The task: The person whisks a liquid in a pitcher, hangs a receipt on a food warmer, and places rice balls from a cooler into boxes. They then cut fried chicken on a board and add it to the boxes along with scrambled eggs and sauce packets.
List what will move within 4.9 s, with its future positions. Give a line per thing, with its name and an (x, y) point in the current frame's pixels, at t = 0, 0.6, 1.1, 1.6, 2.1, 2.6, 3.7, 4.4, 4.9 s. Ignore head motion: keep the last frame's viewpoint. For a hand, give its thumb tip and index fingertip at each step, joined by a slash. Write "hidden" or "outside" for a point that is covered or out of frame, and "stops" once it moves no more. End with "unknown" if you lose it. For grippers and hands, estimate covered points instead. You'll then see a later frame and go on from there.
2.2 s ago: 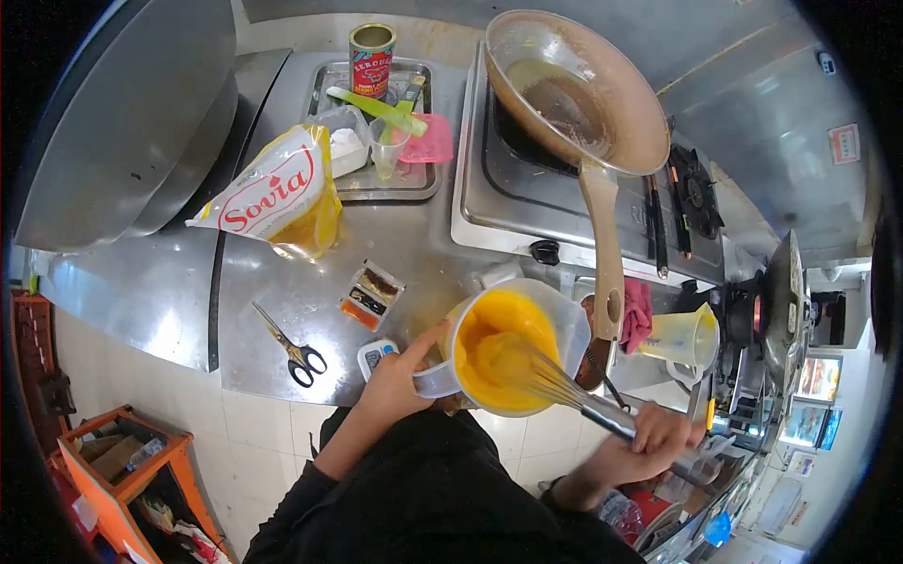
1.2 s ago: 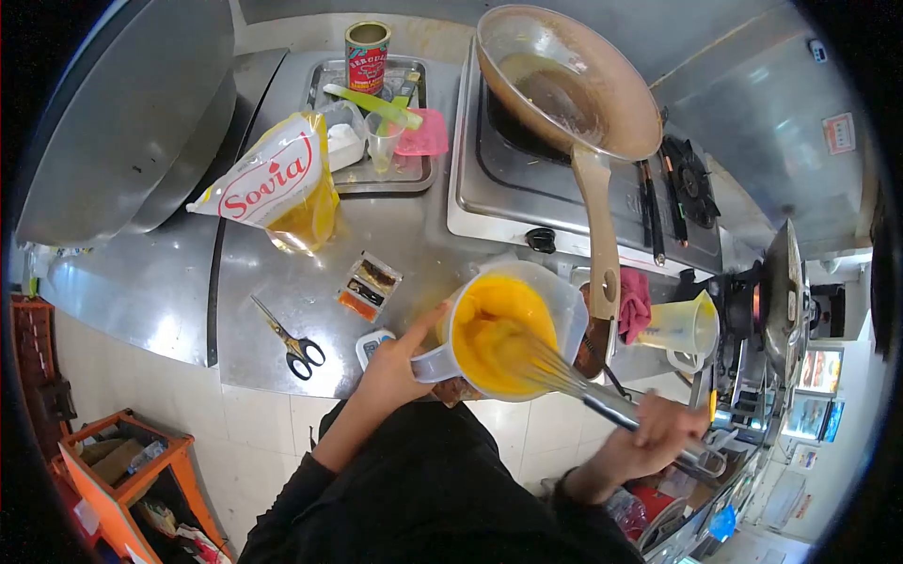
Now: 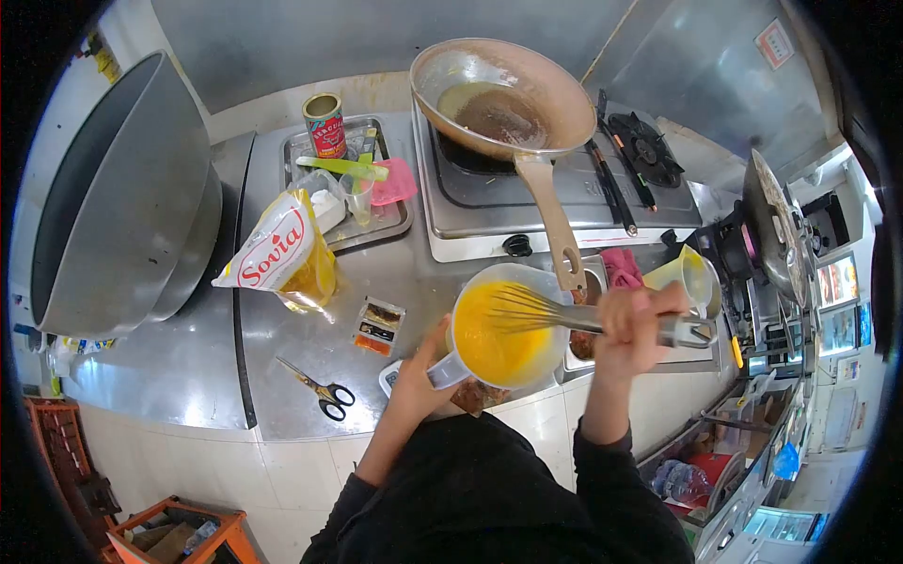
metal whisk: (586, 319) (597, 330) (530, 361) (571, 362) (544, 354) (583, 361) (573, 349) (546, 344) (575, 357)
right hand: (641, 292)/(644, 319) (648, 306)/(652, 329) (568, 375)/(575, 375) (671, 369)/(646, 386) (617, 344)/(612, 353) (653, 363)/(649, 375) (666, 368)/(657, 379) (576, 341)/(587, 354) (636, 356)/(635, 354)

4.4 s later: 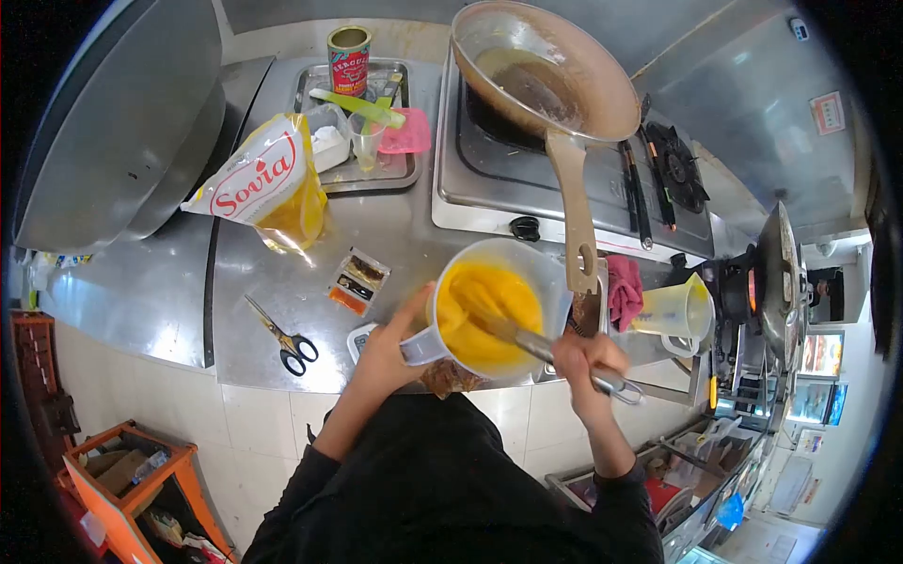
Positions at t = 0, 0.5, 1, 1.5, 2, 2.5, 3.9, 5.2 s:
clear plastic pitcher of beaten egg: (498, 309) (499, 311) (498, 311) (499, 308) (502, 310) (489, 299) (496, 292) (488, 283)
metal whisk: (539, 345) (569, 369) (562, 355) (541, 350) (573, 381) (558, 343) (466, 340) (457, 330)
tan frying pan: (545, 78) (545, 78) (545, 78) (545, 78) (545, 78) (545, 78) (545, 78) (606, 64)
left hand: (440, 356)/(425, 290) (438, 359)/(424, 287) (437, 353)/(424, 282) (441, 358)/(427, 285) (440, 352)/(429, 288) (446, 353)/(421, 290) (437, 377)/(422, 315) (435, 363)/(415, 319)
right hand: (572, 350)/(581, 367) (635, 385)/(633, 382) (636, 399)/(625, 397) (595, 363)/(601, 379) (582, 386)/(596, 402) (549, 373)/(595, 336) (608, 372)/(615, 345) (655, 230)/(654, 254)

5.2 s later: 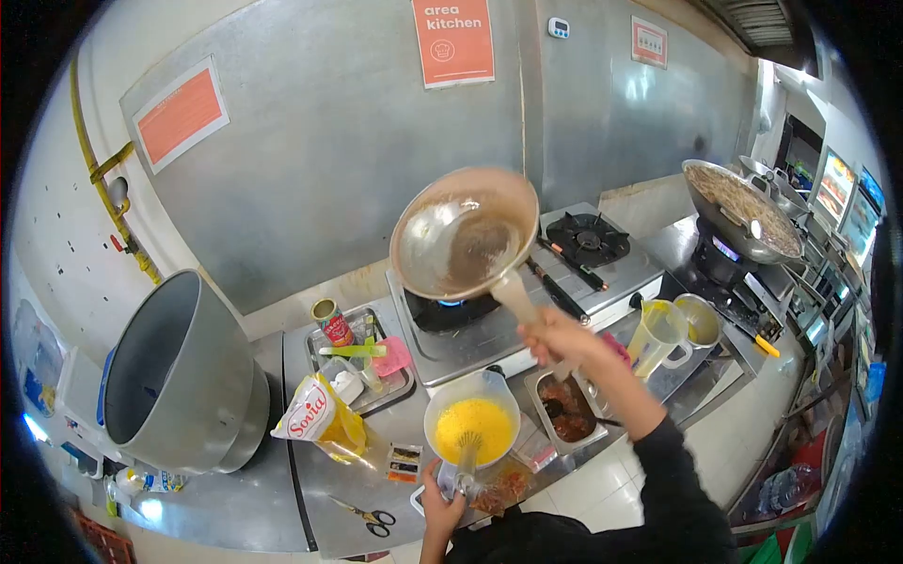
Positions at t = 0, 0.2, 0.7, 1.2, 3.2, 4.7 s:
tan frying pan: (466, 235) (468, 232) (442, 257) (450, 266) hidden hidden
left hand: (463, 485)/(436, 462) (463, 485)/(437, 461) (464, 484)/(435, 462) (472, 474)/(431, 455) outside unknown
right hand: (517, 327)/(529, 340) (521, 272)/(523, 275) (500, 346)/(506, 351) (489, 344)/(496, 345) (322, 560)/(327, 550) unknown

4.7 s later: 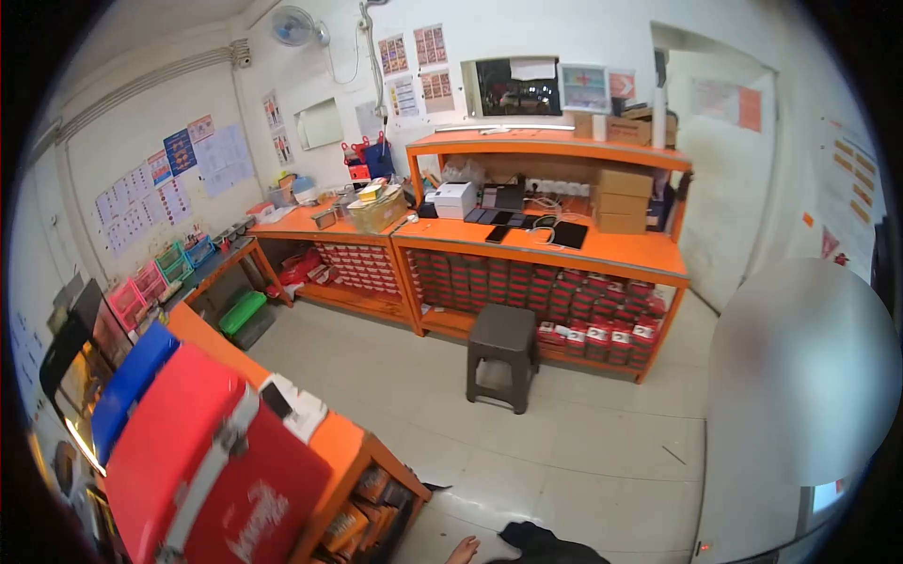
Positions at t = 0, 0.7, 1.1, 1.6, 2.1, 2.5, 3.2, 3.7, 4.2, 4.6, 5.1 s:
white paper receipt: hidden (419, 174) (429, 188) (411, 180) (396, 186) (297, 214) (153, 293) (93, 316) stops
left hand: (472, 524)/(471, 514) (393, 261)/(390, 258) (418, 210)/(417, 206) (432, 218)/(433, 216) (406, 201)/(415, 201) (313, 233)/(309, 236) (170, 305)/(167, 308) (103, 327)/(102, 333) (116, 320)/(111, 328) (157, 318)/(154, 327) (215, 305)/(215, 314)
right hand: (587, 523)/(577, 530) (442, 217)/(441, 219) (435, 194)/(440, 192) (424, 199)/(423, 196) (409, 202)/(406, 206) (298, 220)/(292, 215) (147, 287)/(139, 284) (88, 299)/(82, 292) (85, 303)/(83, 299) (86, 307)/(82, 296) (88, 302)/(82, 291)

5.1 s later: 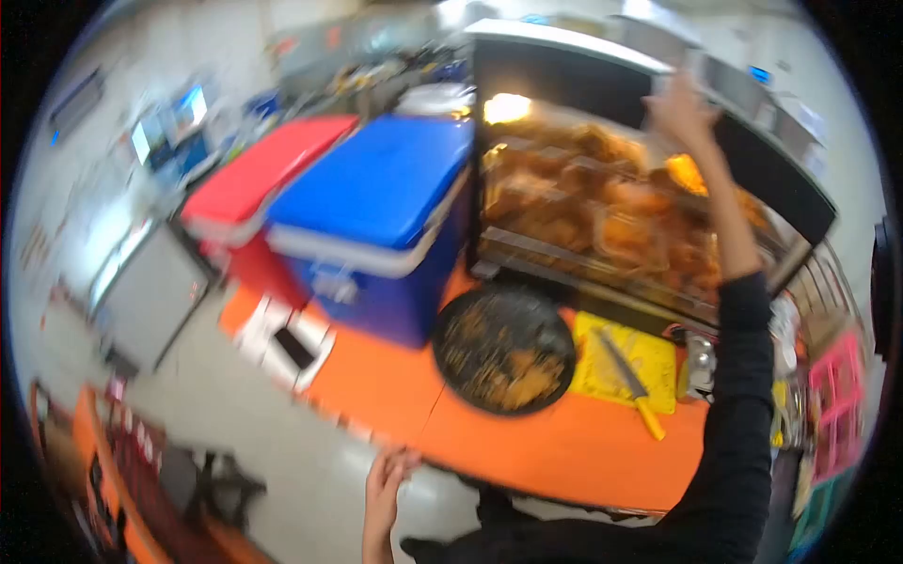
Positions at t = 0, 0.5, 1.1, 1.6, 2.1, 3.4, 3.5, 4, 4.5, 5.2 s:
orange Mang Katsu takeout box: hidden (325, 429) (336, 418) (335, 456) (558, 520) (630, 455) stops
orange Mang Katsu takeout box: hidden (349, 442) (389, 427) (394, 469) (679, 532) (774, 451) (772, 453) (773, 437) (754, 403) (754, 403)
orange Mang Katsu takeout box: hidden hidden hidden hidden (668, 499) (709, 462) (709, 462) (707, 467) (736, 482) (749, 466)
left hand: (400, 465)/(400, 447) outside/(322, 563) (357, 425)/(357, 429) (357, 482)/(362, 482) (513, 512)/(500, 487) (750, 484)/(748, 468) (745, 490)/(743, 474) (703, 494)/(709, 473) (716, 506)/(736, 485) (694, 511)/(688, 504)
right hand: (655, 96)/(671, 70) (392, 528)/(391, 516) (392, 427)/(400, 428) (406, 480)/(417, 475) (664, 538)/(672, 528) (784, 465)/(795, 436) (786, 467)/(791, 438) (781, 419)/(775, 405) (741, 488)/(741, 455) (767, 449)/(760, 437)

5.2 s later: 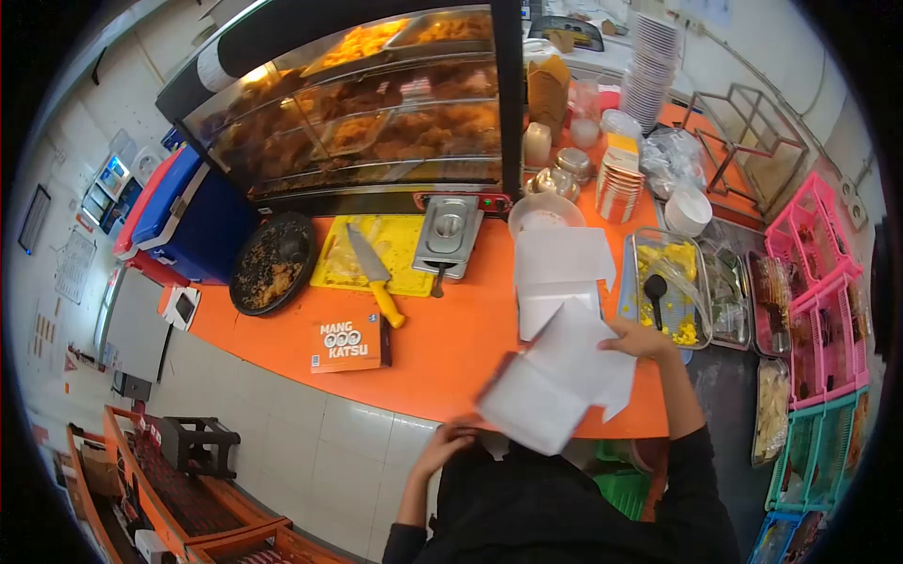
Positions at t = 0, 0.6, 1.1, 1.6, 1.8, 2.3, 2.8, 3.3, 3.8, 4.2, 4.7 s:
orange Mang Katsu takeout box: (348, 343) (352, 366) (384, 393) (483, 333) (438, 352) hidden hidden hidden hidden hidden hidden
orange Mang Katsu takeout box: (557, 378) (548, 352) (548, 352) (548, 352) (548, 352) hidden hidden hidden hidden hidden hidden
red cooler lid: (141, 207) (141, 207) (141, 207) (141, 207) (141, 207) (141, 207) (144, 211) (105, 199) (124, 186) stops
white wrapped rice ball: hidden hidden hidden hidden hidden hidden hidden (170, 219) (170, 219) (149, 217) (120, 229)
left hand: (454, 430)/(458, 418) (330, 384)/(313, 360) (366, 416)/(386, 403) (324, 448)/(343, 436) (268, 451)/(279, 440) (182, 401)/(184, 392) (139, 351)/(144, 350) (121, 262)/(121, 254) (112, 244)/(116, 242) (120, 220)/(127, 213) (116, 231)/(126, 226)
right hand: (592, 351)/(587, 330) (355, 398)/(322, 344) (420, 377)/(418, 362) (488, 303)/(481, 283) (401, 313)/(400, 283) (114, 289)/(113, 283) (113, 249)/(123, 242) (85, 199)/(92, 188) (139, 198)/(143, 191) (146, 226)/(152, 210) (180, 214)/(186, 194)

